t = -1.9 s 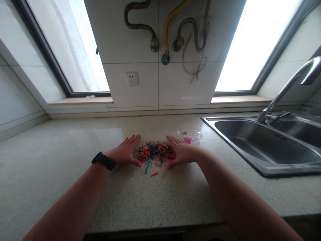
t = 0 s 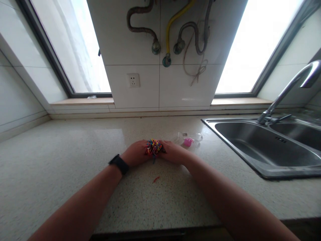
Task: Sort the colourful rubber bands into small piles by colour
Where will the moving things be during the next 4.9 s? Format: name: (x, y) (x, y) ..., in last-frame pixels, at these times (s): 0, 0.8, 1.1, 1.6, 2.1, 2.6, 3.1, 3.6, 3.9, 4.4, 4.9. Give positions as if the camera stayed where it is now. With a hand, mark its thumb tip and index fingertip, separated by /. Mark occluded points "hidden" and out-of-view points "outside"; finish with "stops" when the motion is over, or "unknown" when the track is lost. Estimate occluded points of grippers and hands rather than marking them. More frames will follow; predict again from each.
pile of colourful rubber bands: (155, 148) (156, 154) (157, 154) (157, 155) (156, 155) (153, 151) (153, 148) (135, 152) (123, 157) (131, 155) (124, 153)
left hand: (157, 157)/(157, 150) (150, 147)/(150, 146) (153, 147)/(155, 141) (153, 163)/(154, 139) (150, 171)/(151, 141) (174, 196)/(180, 158) (161, 161)/(163, 150) (130, 154)/(134, 143) (118, 150)/(122, 141) (125, 172)/(123, 141) (119, 157)/(121, 140)
right hand: (157, 155)/(156, 145) (160, 148)/(157, 140) (158, 147)/(157, 138) (162, 141)/(160, 137) (163, 160)/(160, 147) (172, 134)/(169, 132) (163, 155)/(163, 141) (138, 153)/(143, 141) (120, 148)/(124, 139) (151, 156)/(162, 142) (126, 144)/(130, 135)

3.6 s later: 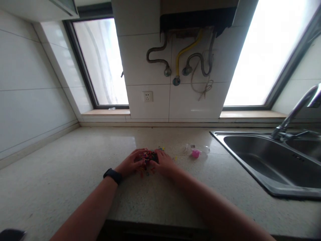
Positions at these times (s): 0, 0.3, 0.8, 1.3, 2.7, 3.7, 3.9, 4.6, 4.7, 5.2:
pile of colourful rubber bands: (148, 159) (139, 163) (146, 162) (140, 160) (141, 161) stops
left hand: (145, 160)/(148, 151) (135, 157)/(138, 149) (140, 176)/(139, 149) (136, 162)/(137, 148) (139, 173)/(142, 152) (134, 159)/(140, 160) (135, 162)/(140, 160) (127, 148)/(131, 144) (128, 148)/(131, 144) (136, 158)/(139, 150)
right hand: (151, 160)/(155, 150) (137, 155)/(139, 148) (162, 164)/(172, 152) (142, 152)/(144, 144) (140, 170)/(144, 150) (143, 153)/(139, 152) (141, 165)/(139, 157) (135, 148)/(133, 146) (132, 150)/(131, 153) (146, 153)/(146, 146)

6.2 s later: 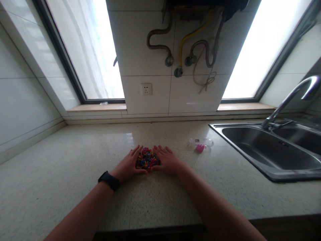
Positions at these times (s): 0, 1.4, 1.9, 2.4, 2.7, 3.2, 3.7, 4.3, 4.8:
small clear bottle: (201, 143) (201, 143) (201, 143) (195, 140) (189, 135) (161, 149) (144, 149) (129, 143) (129, 142)
pink bottle cap: (200, 148) (200, 148) (200, 148) (200, 148) (200, 148) (200, 148) (200, 148) (173, 145) (152, 142)
left hand: (145, 173)/(143, 146) (156, 179)/(157, 155) (154, 174)/(155, 154) (130, 148)/(133, 139) (129, 146)/(134, 140) (147, 160)/(146, 147) (142, 154)/(141, 146) (131, 148)/(129, 143) (131, 150)/(130, 153)
right hand: (152, 170)/(153, 149) (156, 156)/(156, 146) (209, 139)/(212, 137) (199, 138)/(201, 137) (195, 133)/(196, 128) (165, 149)/(165, 141) (161, 155)/(161, 137) (183, 146)/(183, 139) (153, 144)/(150, 140)

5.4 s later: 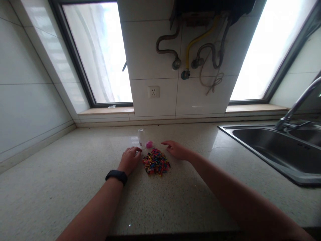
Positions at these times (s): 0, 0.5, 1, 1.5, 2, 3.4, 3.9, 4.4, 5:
pile of colourful rubber bands: (156, 163) (154, 158) (156, 157) (146, 162) (149, 159) (145, 165) (145, 165) (148, 162) (147, 157)
left hand: (140, 152)/(142, 152) (176, 186)/(179, 164) (168, 178)/(170, 165) (176, 164)/(175, 154) (158, 165)/(158, 155) (141, 148)/(141, 146) (140, 178)/(140, 170) (142, 162)/(140, 153) (155, 161)/(148, 148)
right hand: (168, 149)/(162, 143) (236, 188)/(226, 169) (237, 189)/(227, 171) stops

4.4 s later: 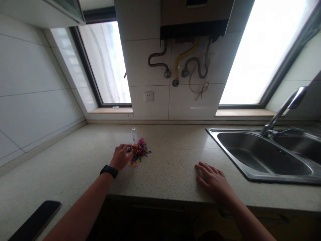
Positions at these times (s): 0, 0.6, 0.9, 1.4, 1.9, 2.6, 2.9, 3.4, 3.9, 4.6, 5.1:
pile of colourful rubber bands: (138, 153) (139, 150) (139, 150) (137, 151) (136, 151) stops
left hand: (133, 153)/(132, 146) (143, 153)/(139, 143) (138, 149)/(138, 144) (134, 137)/(135, 133) (135, 141)/(132, 139) (132, 139)/(131, 136) (130, 141)/(131, 136) (159, 160)/(158, 151) (132, 151)/(133, 145) (142, 157)/(144, 149) (132, 155)/(122, 148)

